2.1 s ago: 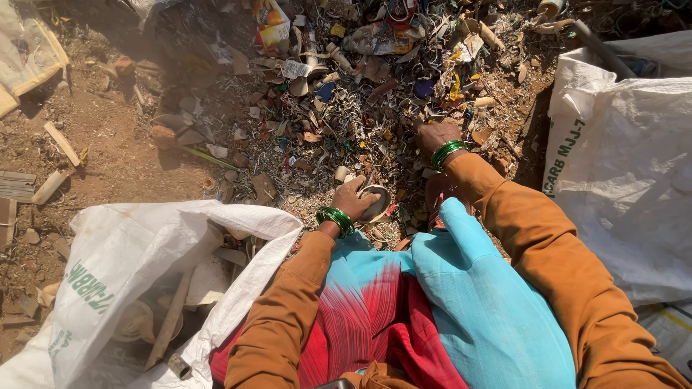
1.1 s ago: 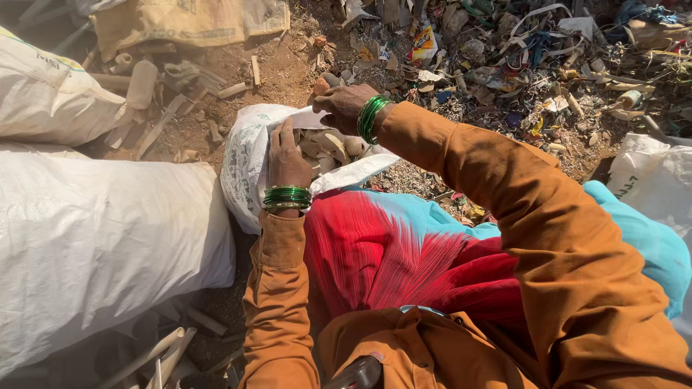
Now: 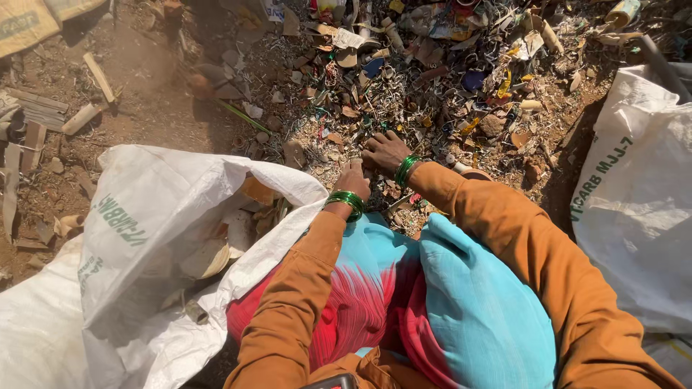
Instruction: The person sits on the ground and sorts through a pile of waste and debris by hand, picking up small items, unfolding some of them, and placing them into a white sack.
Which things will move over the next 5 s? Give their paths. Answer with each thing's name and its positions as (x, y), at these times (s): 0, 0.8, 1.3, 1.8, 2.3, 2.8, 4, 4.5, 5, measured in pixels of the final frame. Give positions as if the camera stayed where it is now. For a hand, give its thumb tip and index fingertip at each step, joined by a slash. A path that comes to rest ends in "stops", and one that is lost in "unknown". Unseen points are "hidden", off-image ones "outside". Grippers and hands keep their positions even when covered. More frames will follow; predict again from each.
blue bottle cap: (472, 81) (472, 81) (472, 81) (472, 81) (472, 81) (472, 81) (472, 81) (472, 81) (430, 100)
left hand: (368, 177)/(360, 162) (371, 139)/(373, 133) (372, 131)/(378, 137) (378, 135)/(371, 135) (379, 139)/(380, 138) (382, 139)/(381, 146) (380, 143)/(382, 146) (374, 137)/(378, 139) (379, 137)/(383, 139)
right hand: (371, 163)/(368, 156) (413, 109)/(410, 95) (446, 150)/(441, 137) (448, 124)/(446, 116) (457, 119)/(459, 108) (421, 125)/(422, 118) (399, 126)/(399, 112) (421, 113)/(419, 97) (436, 104)/(437, 90)

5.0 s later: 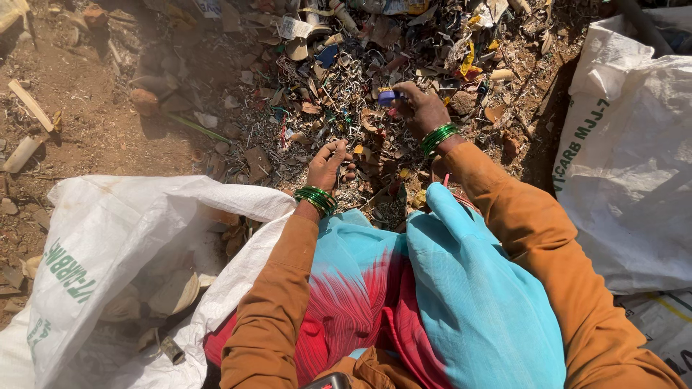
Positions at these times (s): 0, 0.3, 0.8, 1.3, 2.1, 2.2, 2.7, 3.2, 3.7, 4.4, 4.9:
blue bottle cap: (387, 97) (353, 163) (355, 174) (343, 162) (340, 164) (340, 166) (340, 168) (337, 166) (335, 167) hidden hidden
cream plastic pipe fitting: hidden hidden hidden hidden (377, 85) (370, 82) hidden hidden hidden (218, 212) (221, 274)
left hand: (340, 145)/(346, 145) (348, 146)/(356, 148) (358, 161)/(360, 160) (345, 148)/(346, 158) (338, 145)/(343, 150) (339, 146)/(343, 151) (339, 148)/(344, 152) (336, 147)/(342, 156) (335, 148)/(341, 153) (128, 349)/(86, 326) (337, 235)/(325, 212)
right hand: (394, 100)/(393, 86) (358, 167)/(353, 150) (405, 132)/(409, 125) (357, 96)/(359, 96) (379, 85)/(367, 86) (377, 70)/(364, 76) (317, 81)/(323, 55) (326, 69)/(336, 57) (319, 64)/(321, 63) (165, 299)/(146, 257) (369, 131)/(346, 106)

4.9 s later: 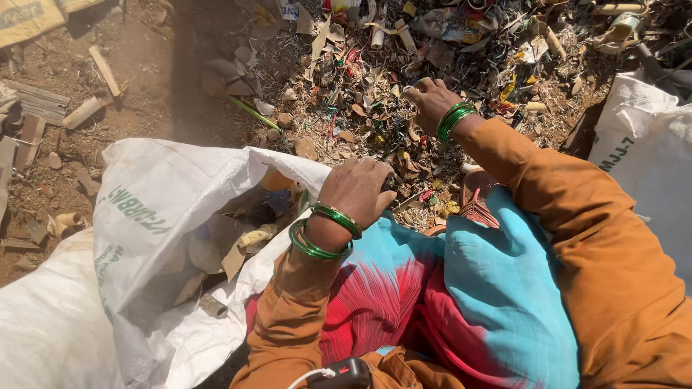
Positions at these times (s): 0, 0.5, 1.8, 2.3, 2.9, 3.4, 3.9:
orange and clear plastic pouch: (452, 27) (452, 27) (452, 27) (406, 46) (401, 101) (405, 136) (412, 182)
left hand: (390, 196)/(382, 174) (393, 179)/(388, 157) (389, 178)/(385, 157) (387, 177)/(382, 156) (389, 168)/(383, 147) (380, 156)/(385, 123) (366, 208)/(390, 185)
right hand: (418, 121)/(401, 95) (421, 65)/(425, 46) (419, 86)/(407, 70) (437, 75)/(433, 36) (425, 102)/(409, 71) (411, 137)/(417, 115) (469, 128)/(472, 126)

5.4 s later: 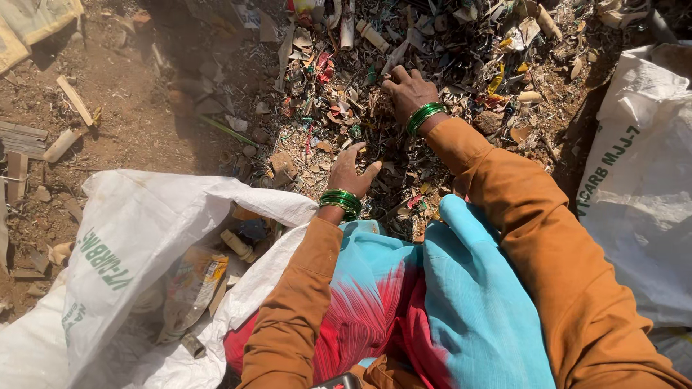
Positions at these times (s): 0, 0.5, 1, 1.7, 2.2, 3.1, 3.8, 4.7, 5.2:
small beige plastic strip: hidden hidden hidden hidden hidden hidden (406, 109) (413, 89) hidden
left hand: (379, 162)/(362, 141) (358, 151)/(334, 138) (354, 146)/(331, 138) (353, 142)/(325, 143) (362, 139)/(346, 128) (326, 135)/(280, 141) (332, 141)/(297, 137) (367, 153)/(349, 140) (386, 181)/(383, 159)
right hand: (396, 105)/(382, 86) (395, 107)/(395, 77) (406, 114)/(413, 70) (425, 115)/(445, 62) (406, 128)/(394, 101) (405, 115)/(419, 100) (416, 112)/(415, 107) (421, 98)/(417, 81) (299, 90)/(278, 67)

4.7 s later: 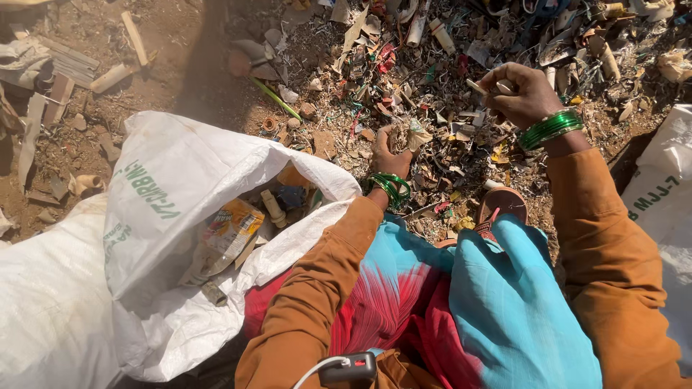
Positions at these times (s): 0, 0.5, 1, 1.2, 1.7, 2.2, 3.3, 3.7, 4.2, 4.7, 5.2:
yellow, red and white wrapper: outside outside outside outside outside (395, 119) (418, 133) (429, 135) (439, 160) (434, 142) (401, 122)
bunch of plastic straps and scraps: hidden hidden hidden hidden hidden outside (453, 119) (461, 121) (446, 154) (435, 155) (421, 141)
left hand: (411, 145)/(395, 130) (423, 176)/(423, 154) (426, 181)/(429, 168) (424, 181)/(425, 166) (425, 184)/(426, 167) (408, 162)/(387, 117) (419, 150)/(406, 126) (430, 155)/(419, 124) (422, 172)/(428, 148) (432, 157)/(430, 131) (413, 141)/(408, 127)
right hand: (483, 98)/(482, 81) (366, 68)/(351, 42) (371, 55)/(365, 53) (415, 51)/(411, 39) outside (419, 140)/(405, 126) (475, 145)/(465, 93) (511, 125)/(515, 102) (480, 140)/(468, 103) (445, 143)/(433, 136) (441, 148)/(430, 142)

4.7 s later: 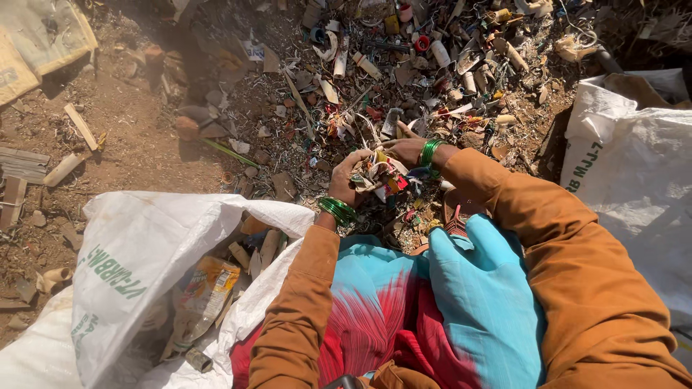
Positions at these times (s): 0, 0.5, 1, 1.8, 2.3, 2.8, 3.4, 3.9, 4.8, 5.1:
yellow, red and white wrapper: (383, 162) (346, 158) (470, 165) hidden hidden hidden hidden hidden hidden hidden
bunch of plastic straps and scraps: (385, 175) (365, 165) (467, 176) outside outside hidden hidden hidden hidden hidden
left hand: (379, 178)/(372, 154) (359, 167)/(353, 155) (472, 248)/(430, 179) (552, 319)/(576, 285) outside (405, 304)/(406, 288) (379, 217)/(380, 205) (376, 213)/(370, 187) (371, 209)/(363, 205) (374, 215)/(367, 215)
right hand: (396, 160)/(384, 157) (386, 168)/(375, 164) (455, 174)/(445, 143) outside outside outside (582, 244)/(581, 208) (417, 134)/(420, 129) (402, 130)/(392, 127) (374, 146)/(379, 142)

